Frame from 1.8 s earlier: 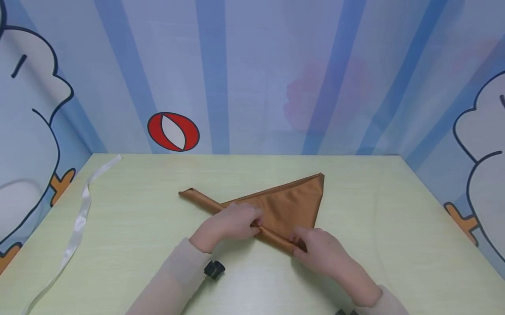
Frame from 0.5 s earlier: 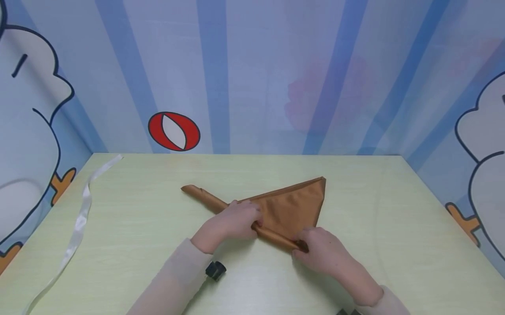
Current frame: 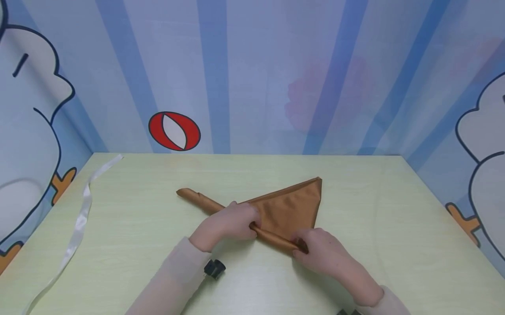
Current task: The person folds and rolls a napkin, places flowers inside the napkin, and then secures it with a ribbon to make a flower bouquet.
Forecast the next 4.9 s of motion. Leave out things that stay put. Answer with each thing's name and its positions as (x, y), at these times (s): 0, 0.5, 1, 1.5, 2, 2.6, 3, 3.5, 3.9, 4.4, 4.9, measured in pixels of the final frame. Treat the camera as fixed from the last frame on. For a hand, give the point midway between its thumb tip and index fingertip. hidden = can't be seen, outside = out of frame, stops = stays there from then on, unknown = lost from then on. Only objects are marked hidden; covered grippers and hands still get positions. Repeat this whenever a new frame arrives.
left hand: (250, 225) (257, 222) (256, 221) (254, 224) (255, 224) (255, 220) (254, 219) (258, 220) (258, 218) (257, 220) (255, 224)

